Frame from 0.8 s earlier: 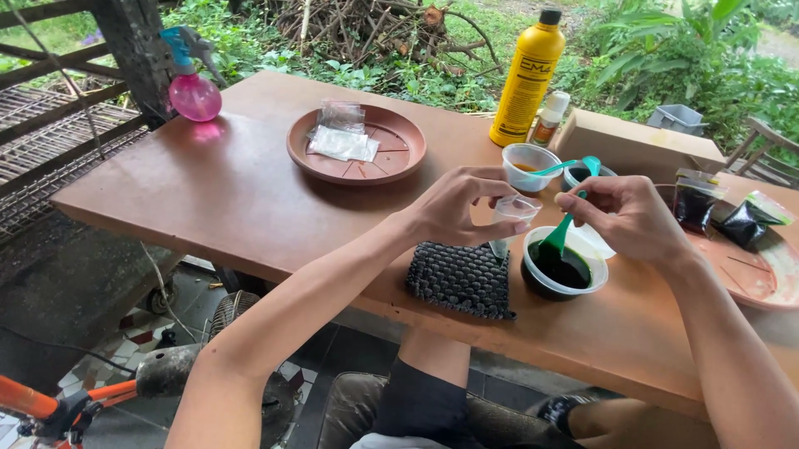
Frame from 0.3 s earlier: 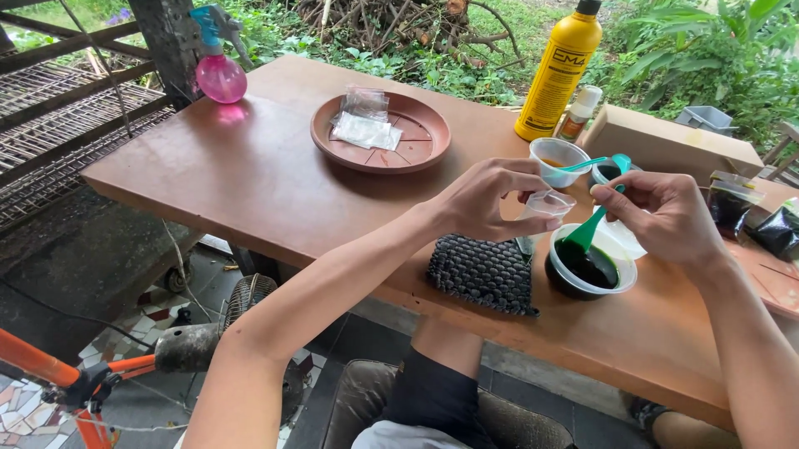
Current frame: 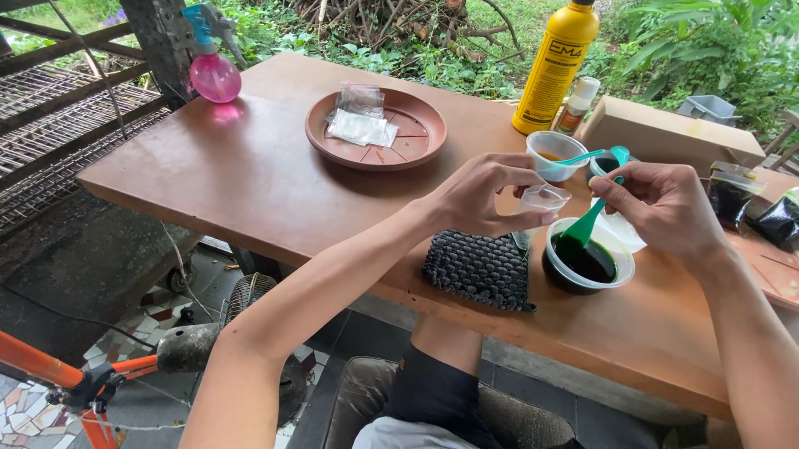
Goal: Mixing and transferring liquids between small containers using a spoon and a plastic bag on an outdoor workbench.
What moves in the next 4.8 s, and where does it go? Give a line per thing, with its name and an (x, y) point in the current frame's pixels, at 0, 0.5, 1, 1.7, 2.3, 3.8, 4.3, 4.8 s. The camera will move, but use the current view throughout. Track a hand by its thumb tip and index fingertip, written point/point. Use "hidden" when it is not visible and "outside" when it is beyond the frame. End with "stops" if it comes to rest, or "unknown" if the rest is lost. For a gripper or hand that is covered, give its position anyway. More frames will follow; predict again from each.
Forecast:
small clear plastic bag: (538, 210) (539, 210) (541, 212) (541, 218) (542, 219) (543, 219) (543, 219) (548, 224)
left hand: (550, 220)/(563, 195) (553, 220)/(565, 196) (555, 222)/(559, 202) (554, 231)/(554, 208) (553, 230)/(558, 208) (553, 232)/(561, 205) (554, 234)/(568, 206) (559, 241)/(569, 204)
right hand: (595, 187)/(594, 193) (594, 189)/(592, 195) (593, 189)/(593, 197) (603, 177)/(600, 191) (608, 176)/(602, 186) (614, 168)/(609, 187) (612, 164)/(607, 190) (599, 173)/(599, 202)

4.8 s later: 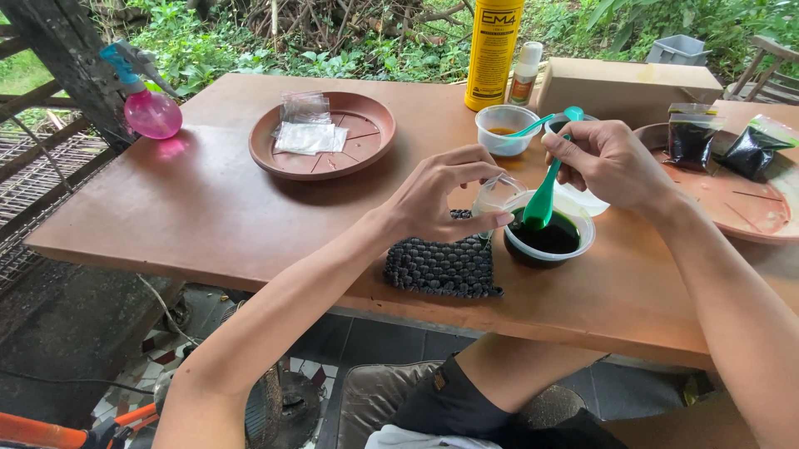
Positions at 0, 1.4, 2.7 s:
green plastic spoon: (547, 187) (531, 155) (546, 189)
left hand: (507, 219)/(514, 179) (509, 209)/(519, 184) (503, 204)/(506, 174)
right hand: (545, 140)/(552, 169) (555, 117)/(548, 129) (544, 139)/(554, 167)

